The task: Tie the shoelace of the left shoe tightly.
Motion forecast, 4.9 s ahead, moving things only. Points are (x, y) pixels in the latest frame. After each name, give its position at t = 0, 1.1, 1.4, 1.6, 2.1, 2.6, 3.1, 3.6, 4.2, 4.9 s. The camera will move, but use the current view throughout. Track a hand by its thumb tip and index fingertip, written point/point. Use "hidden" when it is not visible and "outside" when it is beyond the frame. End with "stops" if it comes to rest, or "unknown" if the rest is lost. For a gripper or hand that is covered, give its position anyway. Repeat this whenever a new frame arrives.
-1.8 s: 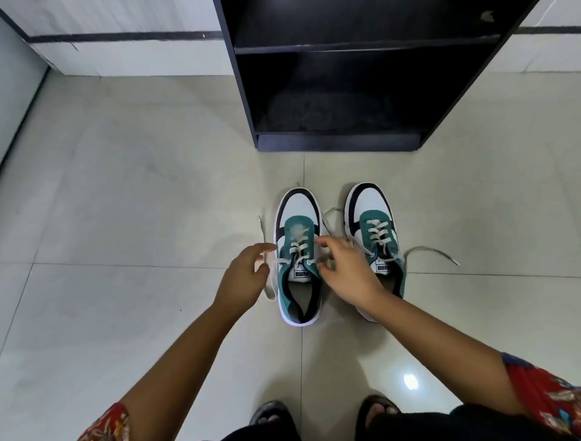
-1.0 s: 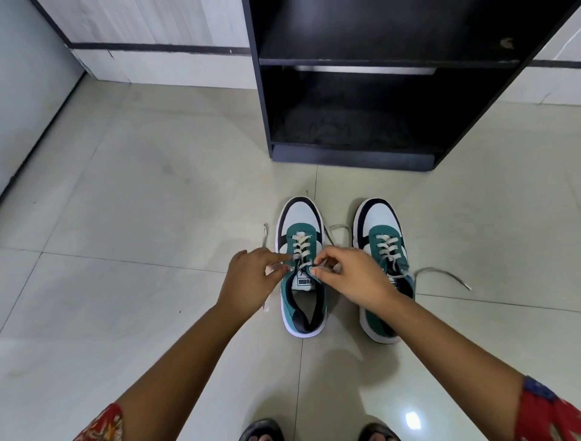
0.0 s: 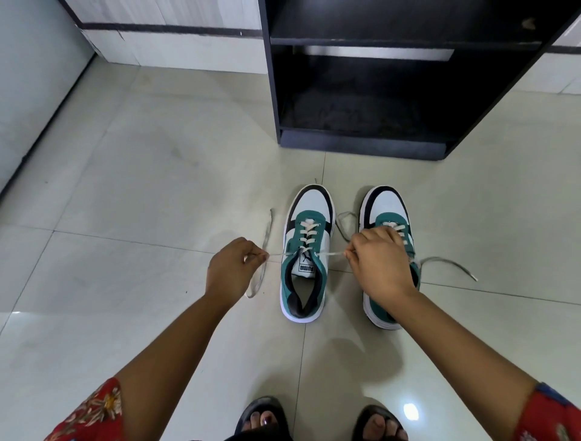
left hand: (265, 253)/(265, 258) (291, 246)/(298, 246) (281, 254)/(290, 255) (275, 249)/(285, 255) (295, 208)/(298, 229) (293, 203)/(300, 211) (295, 207)/(284, 232) (250, 228)/(236, 238) (290, 248)/(293, 244) (290, 249)/(291, 252)
right hand: (348, 251)/(354, 251) (322, 246)/(323, 258) (329, 254)/(324, 248) (330, 247)/(322, 245) (309, 229)/(301, 238) (310, 239)/(316, 247) (307, 234)/(312, 242) (384, 236)/(398, 241) (308, 261)/(319, 262) (324, 252)/(329, 260)

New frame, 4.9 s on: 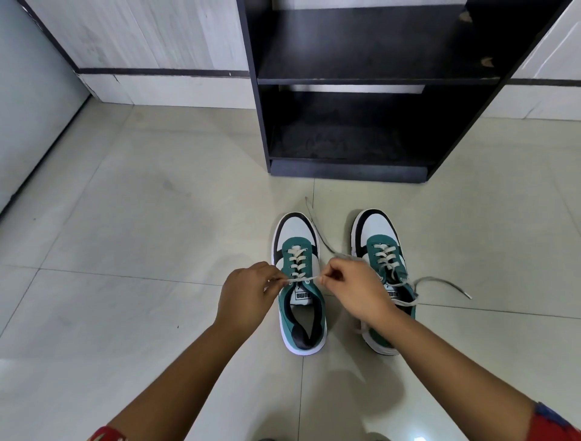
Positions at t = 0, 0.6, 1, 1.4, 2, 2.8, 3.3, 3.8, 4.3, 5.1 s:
left hand: (284, 277)/(284, 279) (275, 281)/(275, 285) (273, 275)/(273, 288) (280, 251)/(292, 260) (298, 261)/(305, 258) (285, 266)/(283, 263) (295, 269)/(284, 269) (262, 264)/(265, 270) (254, 268)/(249, 272) (255, 272)/(259, 282)
right hand: (317, 278)/(323, 285) (326, 290)/(327, 296) (321, 277)/(324, 290) (319, 253)/(304, 255) (302, 265)/(299, 255) (302, 252)/(299, 260) (298, 275)/(305, 281) (335, 277)/(332, 286) (333, 267)/(337, 283) (331, 275)/(334, 274)

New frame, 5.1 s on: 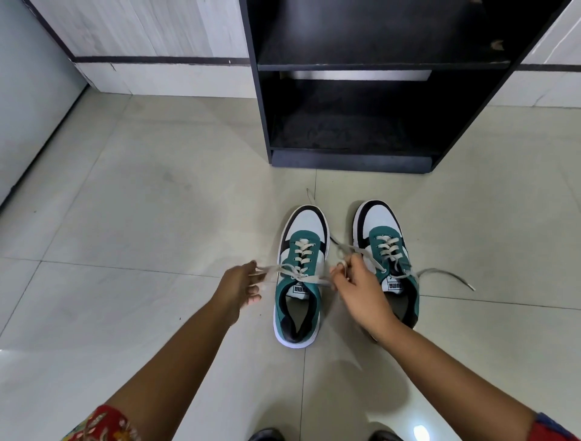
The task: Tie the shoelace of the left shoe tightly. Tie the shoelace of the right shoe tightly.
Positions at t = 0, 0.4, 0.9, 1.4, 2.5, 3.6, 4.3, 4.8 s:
white, teal and black sneaker: (301, 276) (300, 274) (278, 267) stops
left hand: (257, 263)/(261, 273) (289, 299)/(282, 270) (265, 273)/(251, 265) (365, 263)/(374, 243) (340, 257)/(336, 261) (369, 254)/(367, 269) (387, 255)/(379, 258) (357, 255)/(373, 256)
right hand: (333, 266)/(336, 265) (313, 293)/(320, 264) (319, 281)/(313, 270) (416, 281)/(414, 262) (437, 293)/(438, 296) (409, 262)/(410, 267) (407, 266)/(399, 262) (419, 272)/(415, 266)

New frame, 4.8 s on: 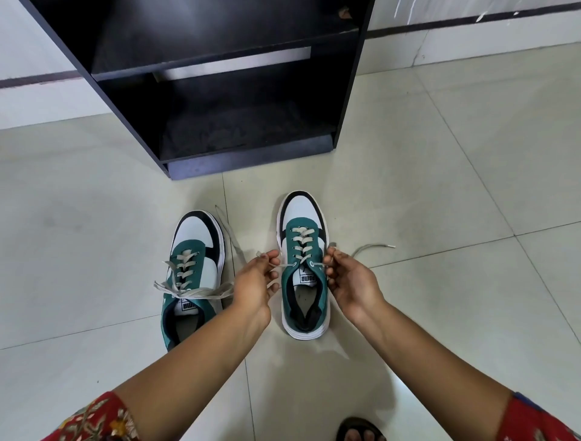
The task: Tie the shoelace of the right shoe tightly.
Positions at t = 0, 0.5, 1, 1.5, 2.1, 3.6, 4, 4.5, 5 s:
left hand: (268, 255)/(283, 252) (285, 231)/(306, 232) (289, 222)/(287, 239) (291, 231)/(290, 248) (303, 231)/(306, 233) (269, 277)/(272, 253) (282, 257)/(283, 256) (271, 265)/(274, 267) (275, 246)/(284, 258)
right hand: (332, 254)/(325, 250) (308, 241)/(296, 244) (304, 251)/(309, 256) (295, 250)/(301, 259) (381, 214)/(395, 235) (345, 269)/(339, 255) (324, 267)/(327, 267) (335, 270)/(340, 274) (321, 250)/(316, 265)

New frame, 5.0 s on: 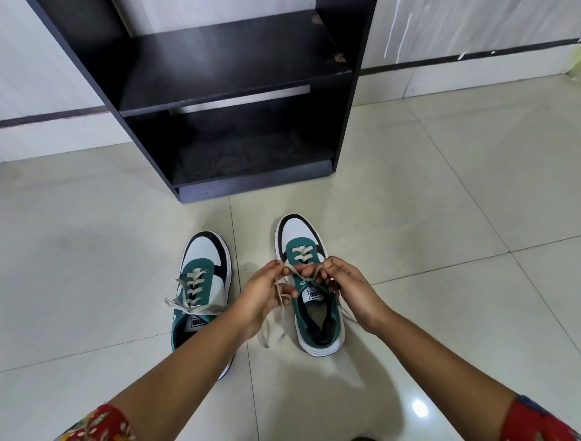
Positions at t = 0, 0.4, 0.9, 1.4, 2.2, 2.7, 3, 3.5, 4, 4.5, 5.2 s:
left hand: (281, 263)/(289, 273) (281, 260)/(298, 263) (301, 264)/(301, 243) (302, 262)/(303, 265) (293, 278)/(301, 269) (294, 272)/(290, 265) (297, 271)/(295, 267) (281, 258)/(277, 269) (269, 261)/(266, 269) (269, 264)/(264, 269) (262, 272)/(267, 280)
right hand: (324, 266)/(319, 280) (322, 261)/(308, 264) (314, 266)/(316, 263) (312, 262)/(311, 264) (312, 266)/(313, 269) (316, 254)/(310, 261) (298, 280)/(304, 267) (326, 276)/(317, 277) (343, 274)/(347, 281) (340, 280)/(351, 283) (348, 272)/(349, 267)

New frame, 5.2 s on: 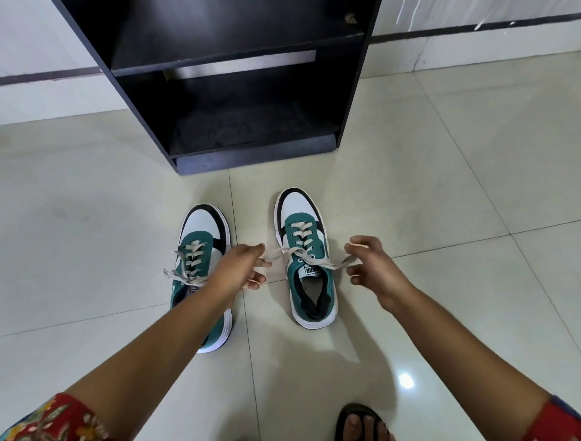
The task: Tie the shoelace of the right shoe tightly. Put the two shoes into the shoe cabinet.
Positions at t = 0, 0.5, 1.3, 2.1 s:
white, teal and black sneaker: (201, 276) (200, 277) (163, 134) outside
white, teal and black sneaker: (306, 258) (304, 258) (285, 107) outside
left hand: (263, 246)/(267, 254) (217, 341)/(190, 303) (176, 247)/(112, 247) unknown
right hand: (349, 248)/(351, 244) (306, 318)/(306, 279) (294, 212)/(333, 222) outside

